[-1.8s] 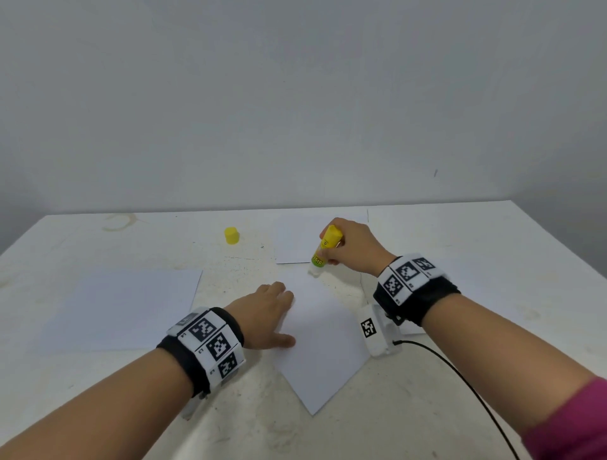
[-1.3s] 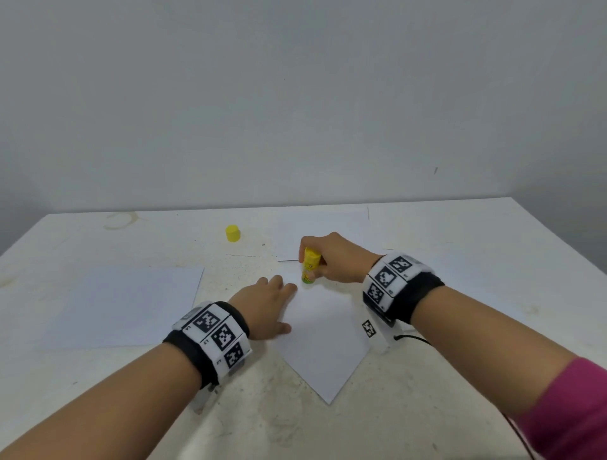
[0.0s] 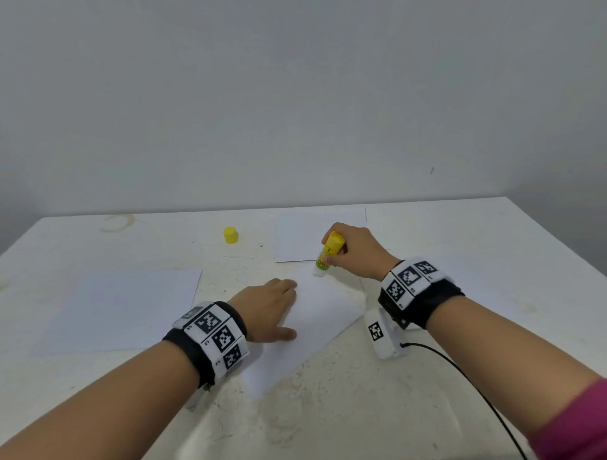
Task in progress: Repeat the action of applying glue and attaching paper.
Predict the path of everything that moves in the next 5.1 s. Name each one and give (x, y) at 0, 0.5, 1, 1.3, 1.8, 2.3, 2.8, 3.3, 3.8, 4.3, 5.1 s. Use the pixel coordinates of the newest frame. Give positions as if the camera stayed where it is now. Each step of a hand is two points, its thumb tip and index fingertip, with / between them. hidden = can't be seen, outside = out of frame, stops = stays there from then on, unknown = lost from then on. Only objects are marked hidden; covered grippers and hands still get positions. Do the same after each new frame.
yellow glue stick: (328, 253) (334, 273) (351, 258) (332, 254) (295, 260) (358, 291) (368, 237) (280, 215) (241, 228) (235, 238) (234, 238)
white paper sheet: (294, 324) (293, 324) (290, 341) (313, 340) (311, 331) (312, 331) (308, 333) (309, 316) (306, 310) stops
left hand: (300, 332)/(297, 292) (294, 319)/(306, 283) (303, 336)/(294, 295) (292, 321)/(291, 288) (284, 310)/(278, 286) (265, 307)/(279, 280) (259, 327)/(261, 294) (272, 325)/(265, 288) (267, 332)/(260, 283) (272, 336)/(256, 284) (271, 339)/(256, 286)
right hand: (323, 257)/(324, 244) (332, 279)/(326, 266) (347, 260)/(347, 249) (326, 257)/(327, 244) (291, 267)/(288, 253) (353, 301)/(348, 288) (368, 238)/(377, 233) (301, 201)/(275, 220) (233, 238)/(240, 229) (231, 245)/(237, 230) (384, 319)/(407, 262)

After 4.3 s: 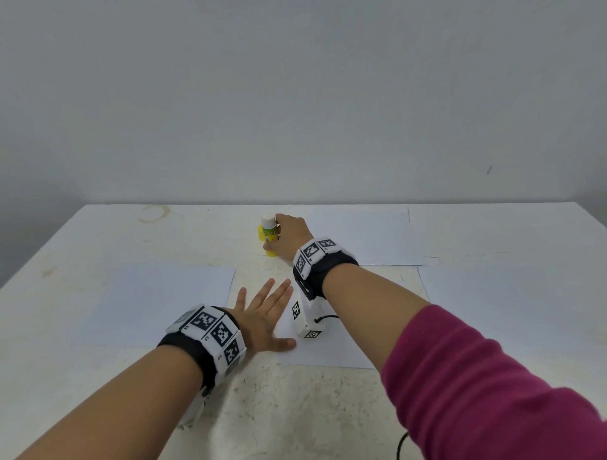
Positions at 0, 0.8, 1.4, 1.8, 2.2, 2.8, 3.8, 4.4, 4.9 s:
white paper sheet: (503, 304) (503, 304) (526, 319) (523, 281) (406, 304) (367, 320) (370, 323) stops
left hand: (307, 346)/(290, 286) (307, 349)/(290, 289) (305, 362)/(290, 287) (306, 353)/(290, 288) (300, 346)/(288, 286) (298, 348)/(288, 288) (302, 353)/(287, 287) (301, 348)/(287, 286) (308, 350)/(288, 284)
right hand: (265, 243)/(272, 227) (432, 337)/(457, 273) (452, 320)/(464, 278) (512, 281)/(505, 276) (366, 294)/(371, 280) (308, 310)/(324, 297) (313, 311)/(326, 301) (310, 312)/(327, 300) (309, 315)/(330, 287)

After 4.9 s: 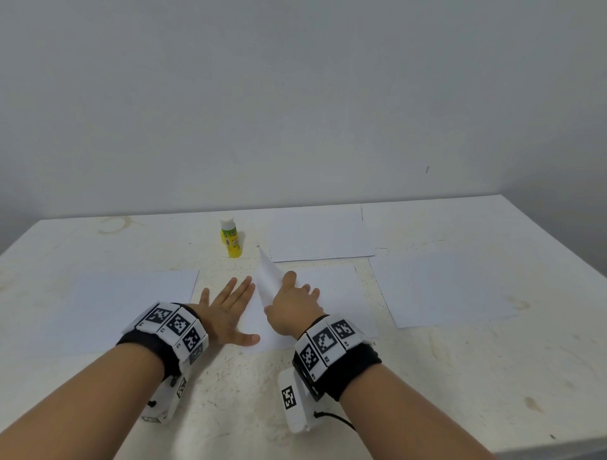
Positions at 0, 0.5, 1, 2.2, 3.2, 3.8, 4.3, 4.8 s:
white paper sheet: (313, 302) (308, 305) (306, 303) (303, 306) (305, 337) (314, 335) (304, 327) (302, 310)
left hand: (264, 333)/(251, 281) (272, 339)/(235, 278) (259, 348)/(234, 282) (266, 346)/(250, 279) (278, 333)/(283, 317) (284, 366)/(264, 283) (263, 319)/(240, 306) (272, 348)/(250, 281)
right hand: (269, 307)/(290, 281) (266, 312)/(283, 301) (280, 306)/(283, 309) (306, 325)/(309, 265) (296, 326)/(310, 292) (288, 318)/(286, 278) (297, 311)/(294, 297) (277, 320)/(270, 282)

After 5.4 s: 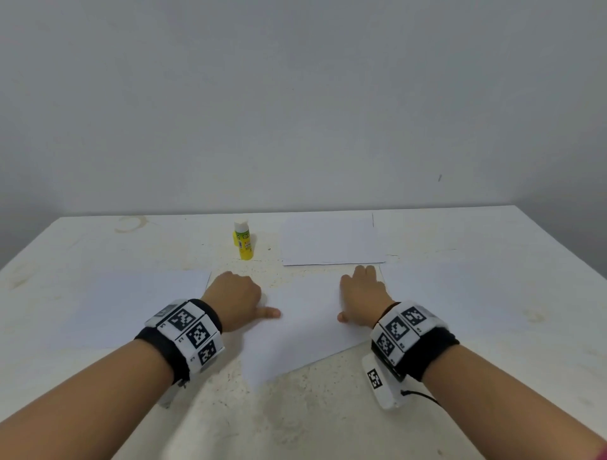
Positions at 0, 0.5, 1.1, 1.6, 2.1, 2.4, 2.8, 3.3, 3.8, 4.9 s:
white paper sheet: (303, 322) (308, 344) (309, 341) (318, 334) (315, 317) (313, 317) (313, 317) (312, 316) (330, 266) (329, 238)
left hand: (289, 313)/(239, 311) (292, 340)/(282, 299) (292, 343)/(281, 281) (268, 318)/(283, 291) (271, 346)/(271, 287) (265, 361)/(266, 288) (267, 360)/(262, 281) (269, 359)/(262, 281) (271, 353)/(261, 281) (269, 354)/(263, 280)
right hand: (340, 309)/(347, 284) (306, 318)/(306, 294) (328, 324)/(338, 283) (318, 312)/(319, 299) (321, 335)/(319, 285) (353, 343)/(365, 274) (350, 342)/(360, 271) (350, 306)/(363, 259) (381, 268)/(370, 260) (364, 249)/(357, 242)

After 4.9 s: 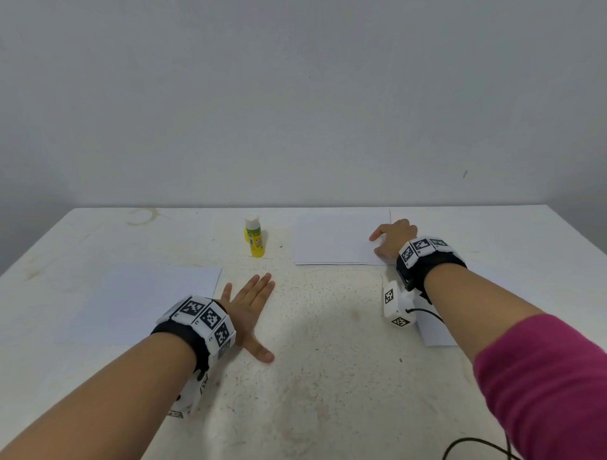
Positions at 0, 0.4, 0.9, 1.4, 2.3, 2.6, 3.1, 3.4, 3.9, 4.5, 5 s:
yellow glue stick: (255, 237) (255, 237) (255, 237) (255, 237) (255, 237) (255, 237) (255, 237) (255, 237) (255, 237) (255, 237) (325, 242)
white paper sheet: (146, 303) (146, 303) (146, 303) (146, 303) (140, 289) (215, 282) (302, 320) stops
left hand: (278, 361)/(274, 280) (282, 366)/(272, 280) (278, 367)/(269, 281) (253, 328)/(232, 265) (156, 280)/(162, 271) (237, 283)/(236, 274) (351, 340)/(332, 314) (313, 345)/(332, 306) (308, 352)/(321, 303) stops
right hand: (381, 249)/(373, 242) (381, 242)/(392, 229) (385, 361)/(413, 283) (391, 375)/(414, 285) (390, 373)/(413, 284) (390, 373)/(412, 283) (382, 340)/(410, 292) (392, 278)/(418, 289) (272, 254)/(281, 243) (253, 249)/(262, 230) (320, 244)/(320, 230)

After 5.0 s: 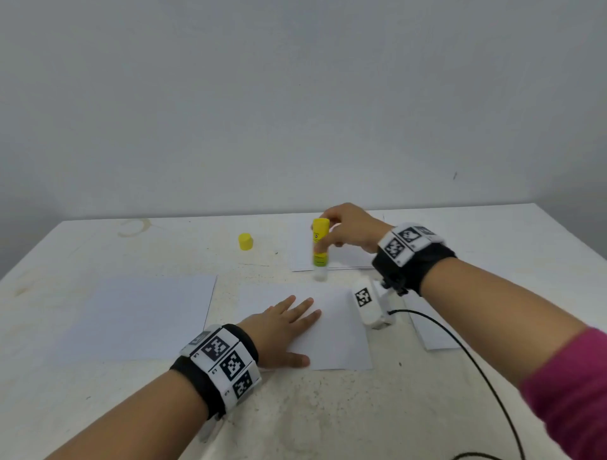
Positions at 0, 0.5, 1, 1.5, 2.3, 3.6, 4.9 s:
yellow glue stick: (321, 248) (345, 265) (375, 311) (379, 278) (301, 268) (381, 275) (387, 276)
white paper sheet: (301, 323) (307, 324) (303, 328) (307, 353) (326, 344) (312, 347) (305, 353)
left hand: (309, 360)/(320, 307) (329, 355)/(326, 300) (314, 330)/(326, 300) (319, 360)/(321, 315) (316, 357)/(300, 311) (315, 348)/(334, 313) (315, 360)/(315, 308)
right hand: (315, 250)/(316, 236) (340, 268)/(343, 255) (368, 313)/(368, 299) (372, 274)/(378, 259) (298, 273)/(297, 255) (373, 274)/(378, 261) (378, 275)/(382, 262)

